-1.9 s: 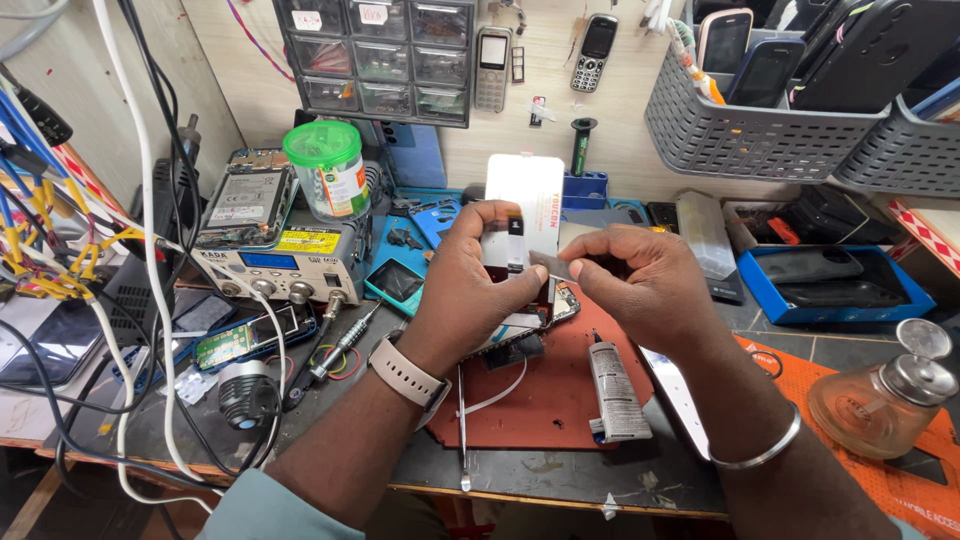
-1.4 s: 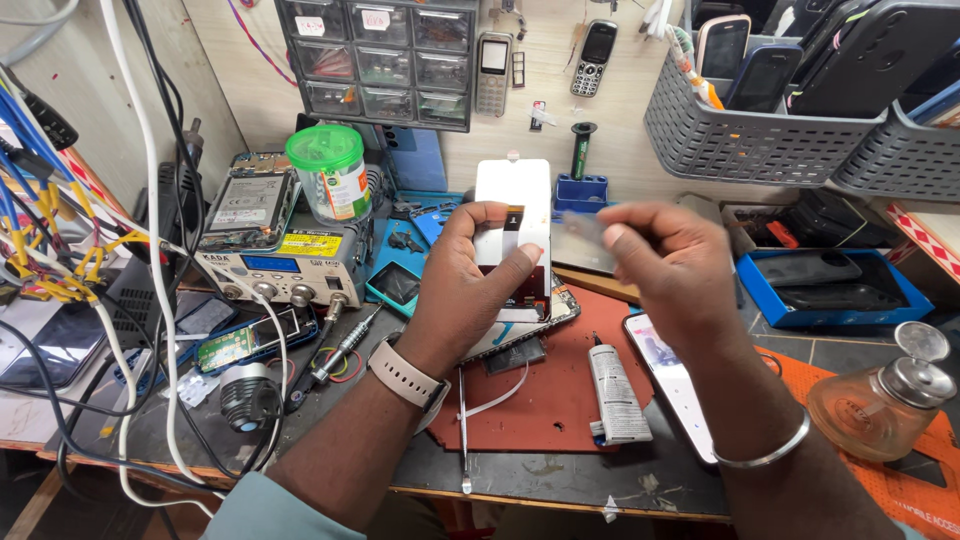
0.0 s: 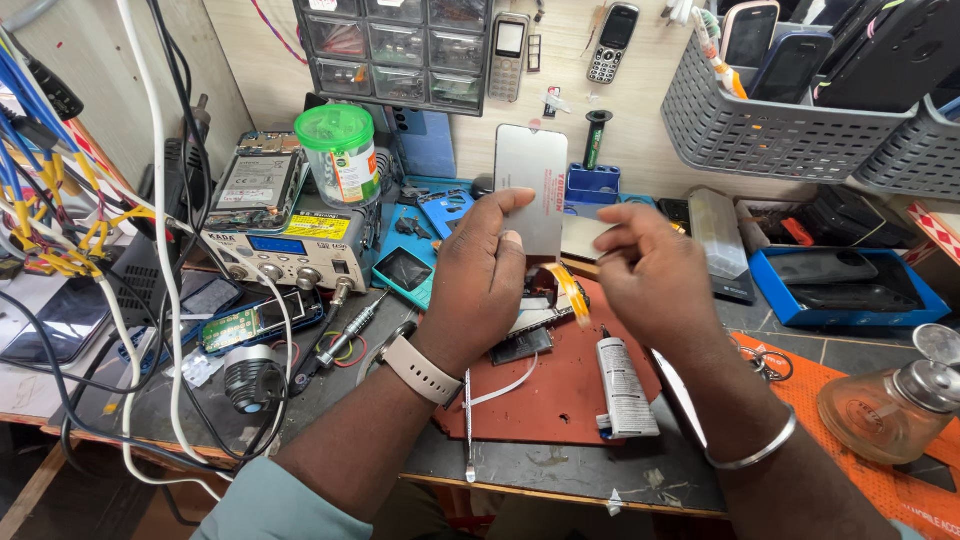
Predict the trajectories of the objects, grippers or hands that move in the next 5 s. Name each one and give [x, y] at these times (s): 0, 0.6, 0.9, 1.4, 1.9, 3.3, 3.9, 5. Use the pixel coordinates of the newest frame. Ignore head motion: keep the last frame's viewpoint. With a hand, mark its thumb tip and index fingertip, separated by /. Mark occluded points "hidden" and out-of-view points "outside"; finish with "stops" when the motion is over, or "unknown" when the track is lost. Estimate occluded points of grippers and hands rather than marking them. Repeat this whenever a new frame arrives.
replacement phone display with flex cable: [530, 202] [634, 188] [636, 199] [648, 189] [638, 186] [555, 222] [554, 235] [545, 222]
opened phone chassis with blue tab: [537, 309] [537, 309] [519, 301] [524, 286] [544, 327] [439, 227] [445, 220] [526, 232]
left hand: [510, 236]/[526, 195] [525, 250]/[496, 217] [534, 350]/[511, 252] [537, 319]/[501, 236] [549, 283]/[517, 249] [375, 166]/[437, 167] [400, 164]/[435, 150] [491, 199]/[482, 147]
right hand: [611, 254]/[604, 220] [670, 203]/[645, 210] [668, 199]/[634, 190] [708, 171]/[623, 153] [688, 180]/[624, 163] [567, 283]/[592, 181] [569, 278]/[578, 186] [561, 281]/[593, 173]

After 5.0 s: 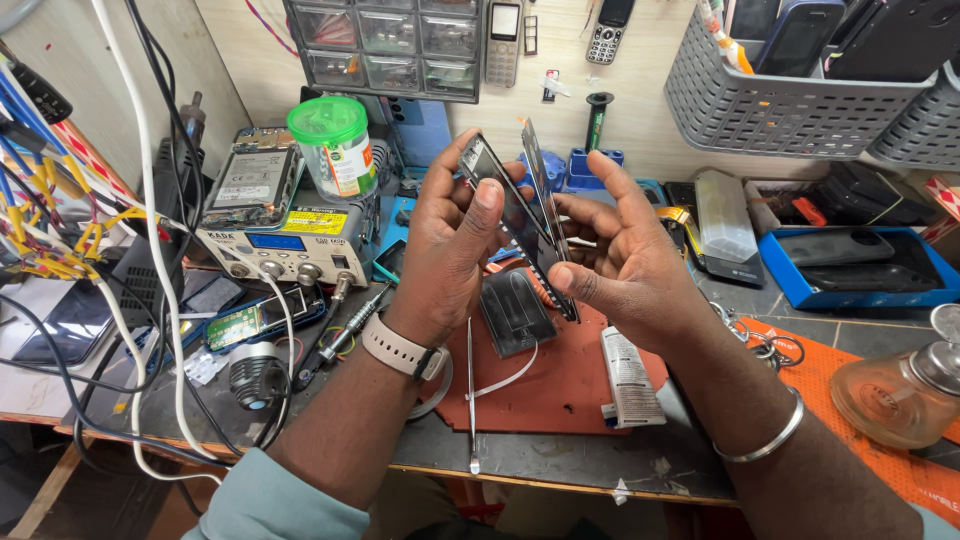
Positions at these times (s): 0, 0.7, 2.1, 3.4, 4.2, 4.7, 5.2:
replacement phone display with flex cable: [546, 210] [542, 222] [518, 247] [530, 209] [544, 196] [542, 189] [532, 196]
left hand: [489, 188]/[479, 135] [519, 201]/[496, 135] [468, 178]/[501, 181] [491, 186]/[513, 199] [538, 228]/[541, 214] [532, 218]/[535, 211] [474, 166]/[493, 157]
right hand: [563, 270]/[594, 158] [551, 290]/[566, 184] [558, 271]/[545, 278] [591, 218]/[560, 246] [577, 247]/[556, 237] [575, 248]/[556, 229] [579, 249]/[558, 224]

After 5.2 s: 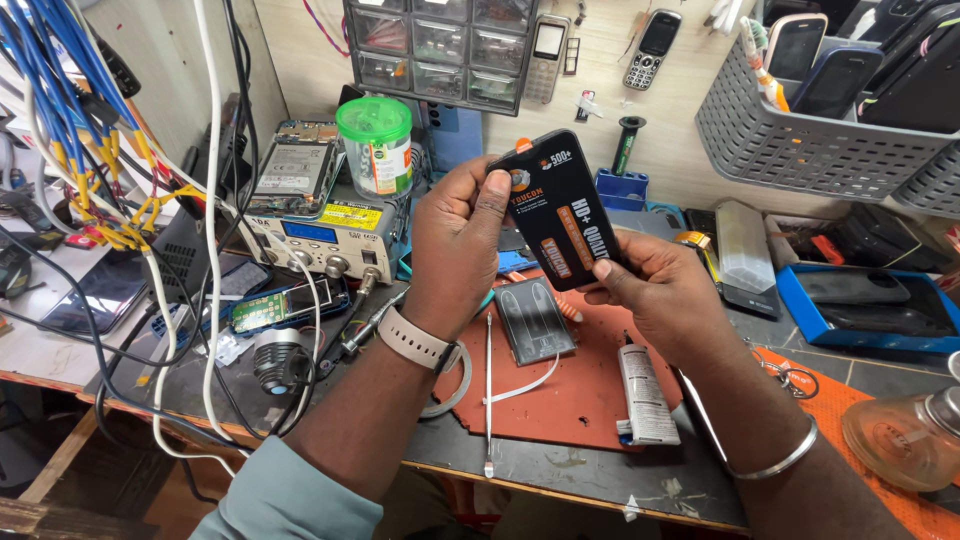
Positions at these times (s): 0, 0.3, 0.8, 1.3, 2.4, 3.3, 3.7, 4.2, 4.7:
opened phone chassis with blue tab: hidden [553, 211] [498, 225] [525, 245] [533, 251] [532, 254] [532, 258] [528, 259] [526, 250]
left hand: [506, 176]/[524, 169] [499, 171]/[518, 168] [458, 156]/[558, 200] [494, 172]/[579, 214] [505, 177]/[581, 233] [505, 188]/[589, 243] [513, 201]/[578, 243] [510, 194]/[572, 232] [502, 192]/[574, 230]
right hand: [599, 266]/[579, 240] [598, 255]/[585, 229] [559, 320]/[591, 231] [563, 349]/[561, 294] [567, 351]/[565, 299] [563, 335]/[569, 285] [557, 334]/[565, 299] stops

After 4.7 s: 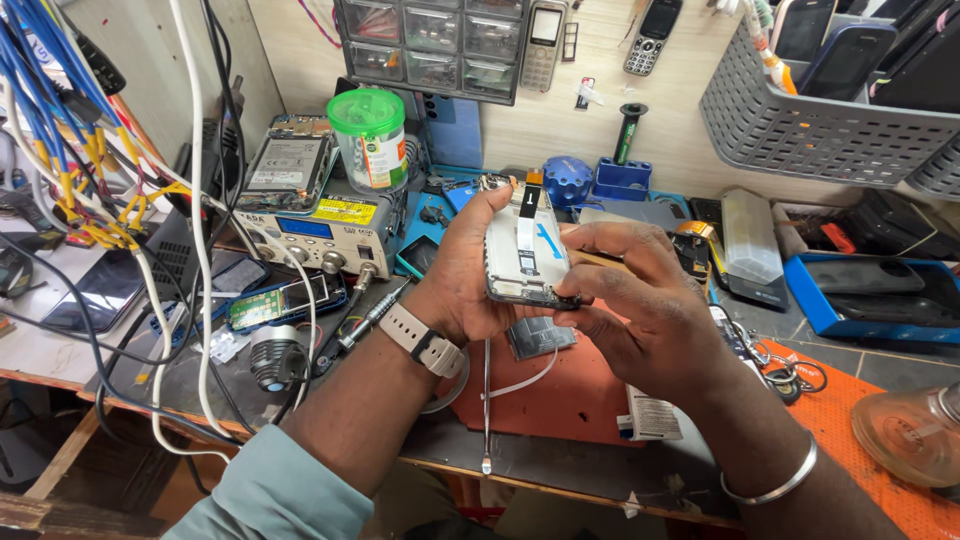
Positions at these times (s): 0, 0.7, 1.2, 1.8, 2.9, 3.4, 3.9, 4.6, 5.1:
opened phone chassis with blue tab: [525, 243] [585, 296] [587, 294] [587, 295] [593, 304] [595, 286] [584, 281] stops
left hand: [501, 184]/[575, 222] [598, 305]/[600, 306] [597, 294]/[596, 304] [597, 297]/[597, 309] [595, 306]/[586, 313] [586, 319]/[600, 254] [586, 271]/[566, 260] [596, 274]/[561, 276] [582, 268]/[568, 261]
right hand: [555, 322]/[566, 288] [603, 254]/[617, 198] [628, 246]/[614, 198] [619, 249]/[613, 199] [609, 258]/[604, 215] [627, 236]/[622, 200] [612, 257]/[607, 219] [610, 265]/[612, 237] [597, 261]/[600, 233]

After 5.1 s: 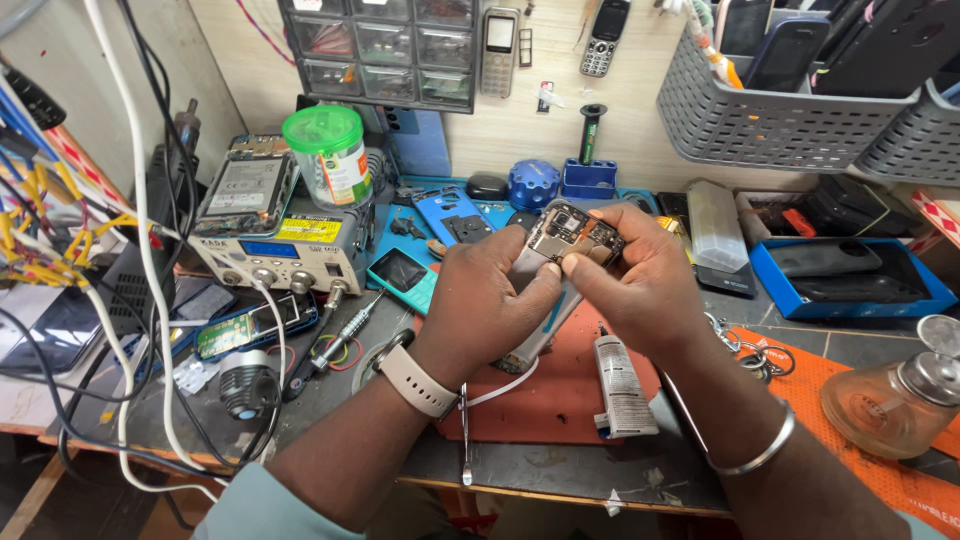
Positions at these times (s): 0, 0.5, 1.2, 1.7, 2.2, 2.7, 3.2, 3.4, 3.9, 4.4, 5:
opened phone chassis with blue tab: [552, 285] [552, 288] [550, 295] [435, 199] [490, 235] [478, 238] [502, 256] [500, 248] [525, 277] [510, 319] [510, 326]
flat dark phone battery: hidden hidden hidden [510, 319] [520, 334] [514, 325] [549, 337] [543, 316] [604, 268] [588, 296] [576, 305]
left hand: [553, 270]/[540, 263] [556, 282]/[535, 270] [562, 276]/[550, 265] [428, 174]/[436, 161] [486, 222]/[461, 190] [470, 220]/[446, 191] [491, 231]/[471, 204] [489, 222]/[464, 194] [515, 245]/[488, 225] [505, 293]/[471, 285] [426, 419]/[412, 407]
right hand: [569, 261]/[570, 233] [580, 260]/[577, 221] [571, 265]/[577, 222] [575, 241]/[583, 211] [522, 354]/[549, 266] [500, 358]/[539, 282] [551, 303]/[588, 276] [533, 356]/[567, 278] [599, 257]/[609, 262] [582, 290]/[620, 271] [551, 274]/[570, 251]

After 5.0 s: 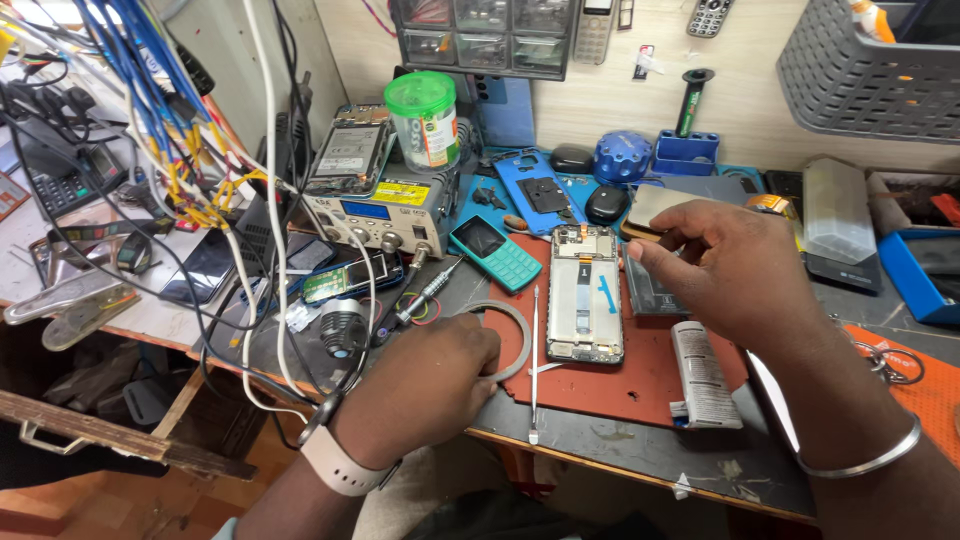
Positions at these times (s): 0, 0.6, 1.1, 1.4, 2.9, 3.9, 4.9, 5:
thin roll of white tape: [490, 341] [623, 193] [634, 185] [618, 217] [610, 244] [624, 180] [574, 136] [589, 144]
left hand: [495, 382]/[482, 369] [597, 141]/[601, 165] [613, 187]/[611, 128] [619, 187]/[638, 167] [622, 213]/[639, 194] [651, 224]/[633, 214] [598, 163]/[596, 152] [617, 184]/[622, 154]
right hand: [633, 252]/[656, 230] [641, 248]/[631, 224] [672, 241]/[665, 215] [667, 252]/[666, 182] [664, 258]/[659, 234] [687, 220]/[744, 228] [650, 258]/[699, 219] [664, 255]/[708, 175]

